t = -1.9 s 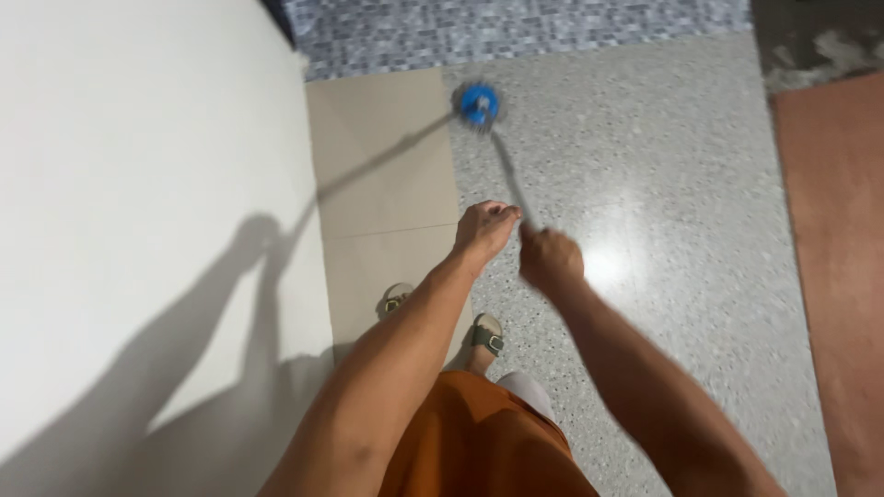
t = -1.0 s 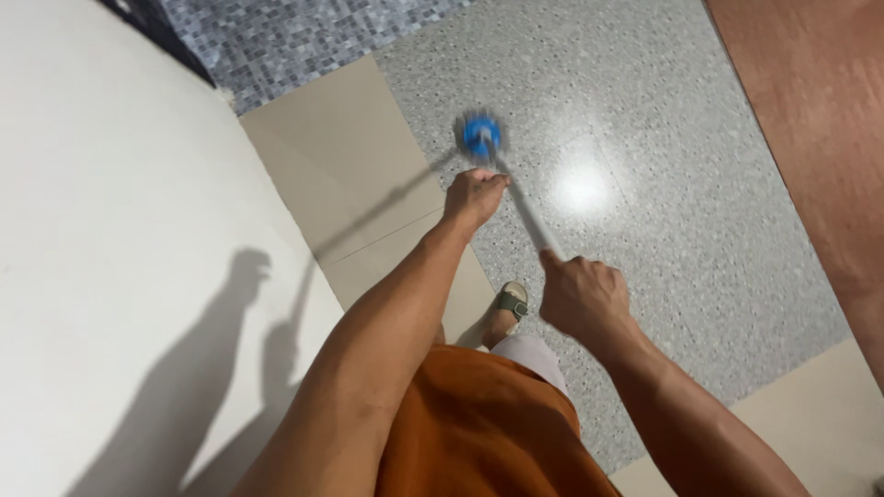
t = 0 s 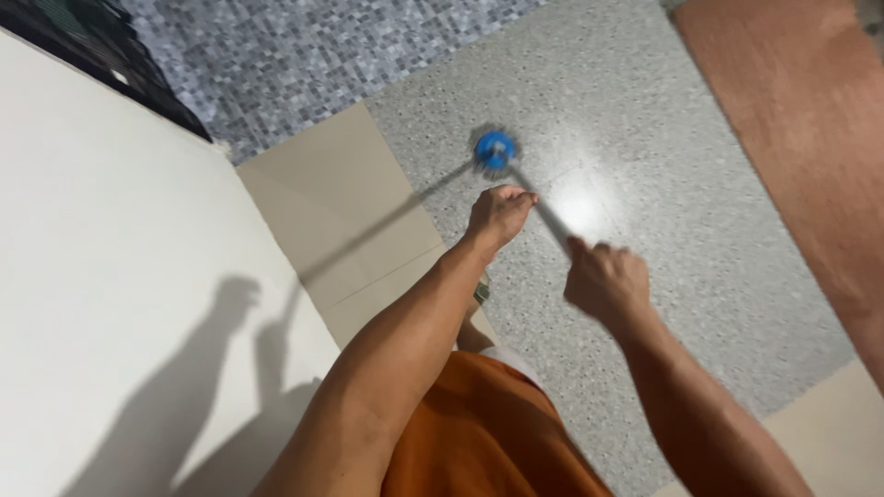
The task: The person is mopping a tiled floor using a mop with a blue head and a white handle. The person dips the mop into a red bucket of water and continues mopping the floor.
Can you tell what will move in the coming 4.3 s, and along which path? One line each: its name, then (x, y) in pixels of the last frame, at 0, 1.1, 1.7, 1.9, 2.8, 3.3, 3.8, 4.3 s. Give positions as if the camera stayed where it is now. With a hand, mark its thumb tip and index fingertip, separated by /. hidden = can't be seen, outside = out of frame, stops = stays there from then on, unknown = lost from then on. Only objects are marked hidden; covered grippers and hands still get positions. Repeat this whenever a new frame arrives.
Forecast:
spin mop with blue head and white handle: (541, 208) (489, 62) (489, 92) (497, 109) (520, 224) (542, 212) (566, 197) (540, 187)
left hand: (533, 199)/(530, 205) (463, 107)/(462, 116) (487, 119)/(483, 129) (486, 128)/(483, 139) (542, 199)/(538, 205) (541, 222)/(536, 228) (555, 227)/(547, 233) (551, 232)/(542, 232)
right hand: (580, 272)/(576, 250) (503, 152)/(501, 126) (489, 189)/(489, 182) (496, 197)/(497, 184) (508, 296)/(511, 287) (543, 292)/(548, 270) (566, 285)/(573, 256) (573, 255)/(572, 250)

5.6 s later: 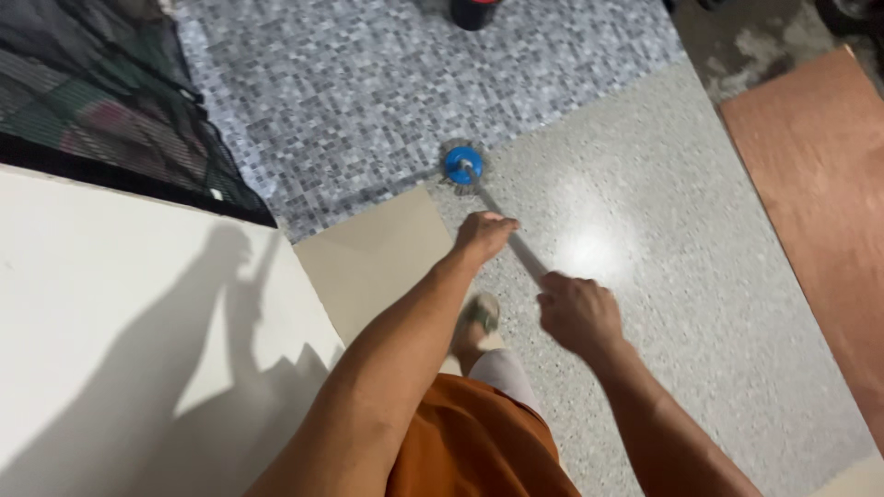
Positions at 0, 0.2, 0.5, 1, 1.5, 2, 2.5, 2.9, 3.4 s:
spin mop with blue head and white handle: (517, 242) (503, 181) (493, 119) (455, 64) (425, 9) (373, 1) outside outside outside
left hand: (515, 221)/(505, 225) (513, 198)/(504, 202) (501, 140)/(495, 155) (485, 98)/(480, 117) (461, 48)/(454, 69) outside/(378, 18) outside outside outside
right hand: (541, 297)/(549, 286) (539, 247)/(547, 231) (521, 193)/(527, 170) (513, 133)/(504, 119) (471, 76)/(465, 59) (413, 52)/(416, 38) outside outside outside

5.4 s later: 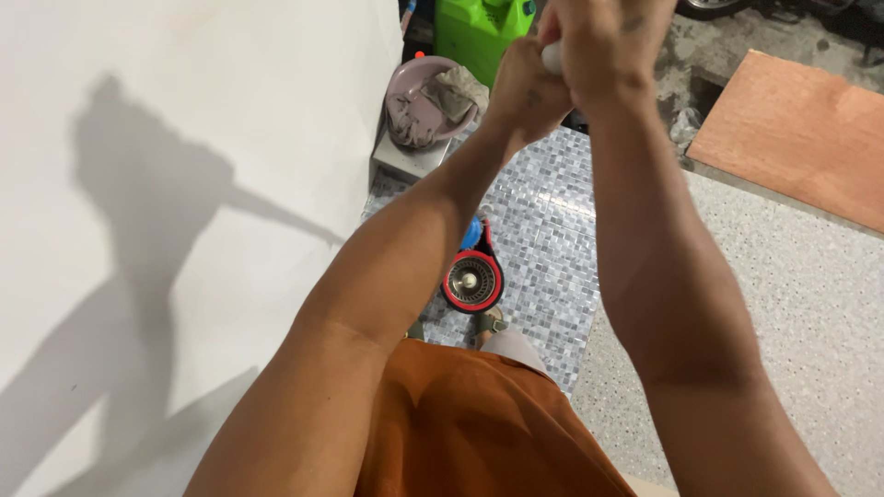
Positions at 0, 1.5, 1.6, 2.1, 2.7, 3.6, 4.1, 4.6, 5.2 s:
spin mop with blue head and white handle: (551, 59) (491, 217) (491, 225) (497, 204) (481, 238) (586, 175) (654, 201) (615, 291) (530, 306)
left hand: (594, 75)/(574, 77) (485, 230)/(488, 188) (481, 235)/(485, 191) (493, 240)/(489, 191) (482, 258)/(470, 214) (620, 193)/(603, 192) (694, 220)/(679, 219) (644, 286)/(620, 285) (552, 316)/(543, 281)
right hand: outside (495, 192)/(498, 192) (496, 201)/(500, 202) (503, 152)/(514, 141) (493, 223)/(498, 223) unknown

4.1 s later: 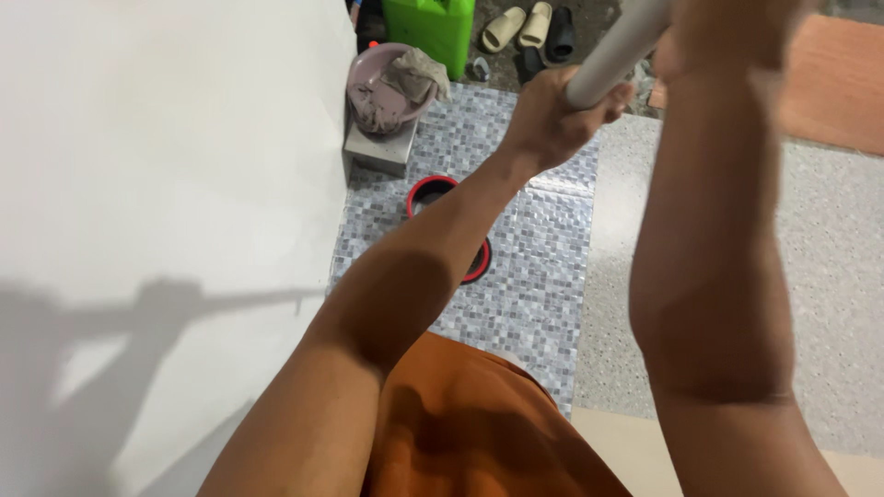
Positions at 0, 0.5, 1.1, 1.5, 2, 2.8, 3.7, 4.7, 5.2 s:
spin mop with blue head and white handle: (588, 86) (566, 175) (499, 225) (471, 257) (499, 259) (482, 256) (488, 247) (472, 262) (472, 259)
left hand: (626, 93)/(615, 101) (598, 176)/(579, 185) (523, 236)/(512, 208) (475, 284)/(478, 239) (495, 289)/(489, 223) (480, 285)/(474, 219) (472, 290)/(465, 228) (473, 279)/(466, 227) (459, 291)/(456, 230)

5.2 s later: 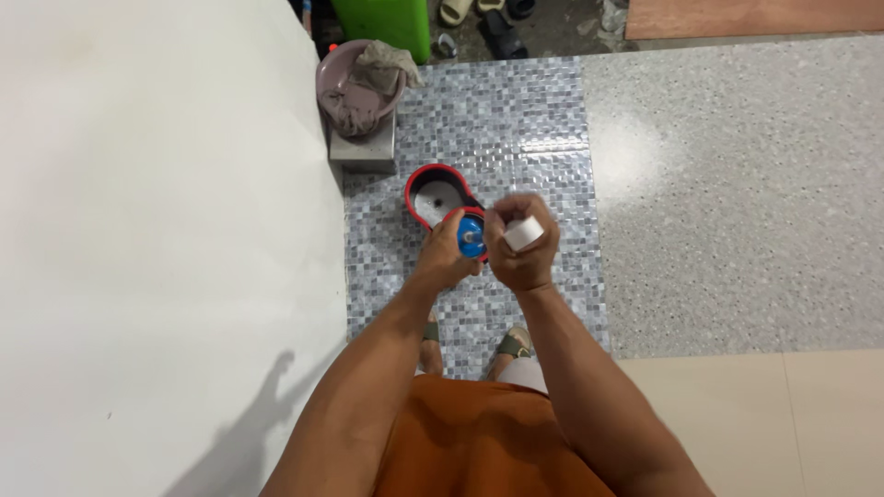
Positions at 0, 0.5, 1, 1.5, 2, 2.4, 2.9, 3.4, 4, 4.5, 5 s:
spin mop with blue head and white handle: (481, 237) (506, 220) (703, 189) outside (794, 297) (761, 301) (782, 277) (831, 270) (822, 258) (872, 249) outside
left hand: (477, 273)/(459, 213) (518, 245)/(504, 207) (718, 205)/(689, 201) outside/(862, 266) (811, 348)/(809, 343) (719, 348)/(748, 332) (668, 314)/(687, 285) (669, 300)/(680, 270) (711, 302)/(728, 272) (799, 275)/(829, 253) outside
right hand: (491, 207)/(497, 210) (489, 202)/(500, 196) (866, 69)/outside outside (816, 332)/(827, 340) (770, 358)/(772, 358) (749, 340)/(756, 337) (844, 335)/(813, 336) (801, 305)/(801, 300) (848, 296)/(837, 291) outside

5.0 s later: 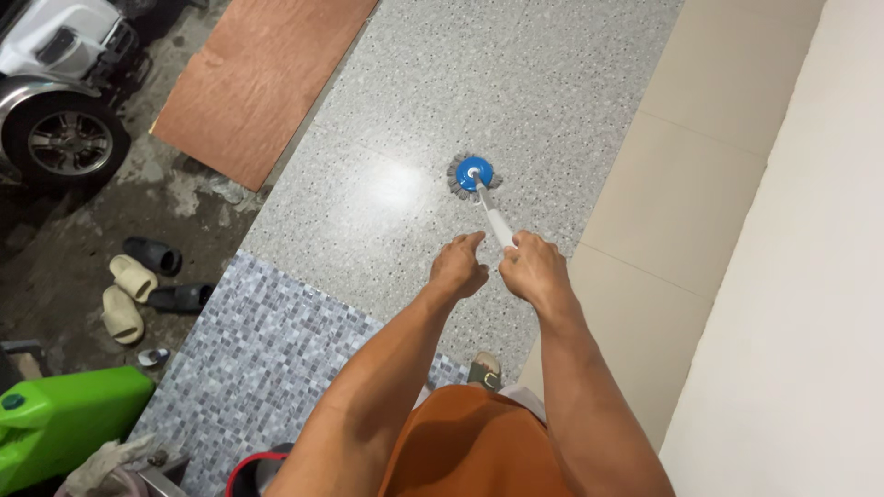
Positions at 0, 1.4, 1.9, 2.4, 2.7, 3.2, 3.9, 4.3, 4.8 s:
spin mop with blue head and white handle: (492, 211) (481, 50) (513, 1) outside outside outside outside outside outside
left hand: (483, 271)/(479, 234) (488, 93)/(479, 66) (511, 63)/(501, 41) (499, 38)/(488, 16) (484, 4)/outside outside outside outside outside
right hand: (509, 250)/(515, 240) (502, 96)/(501, 85) (556, 43)/(542, 32) (526, 29)/(522, 20) outside outside outside outside outside

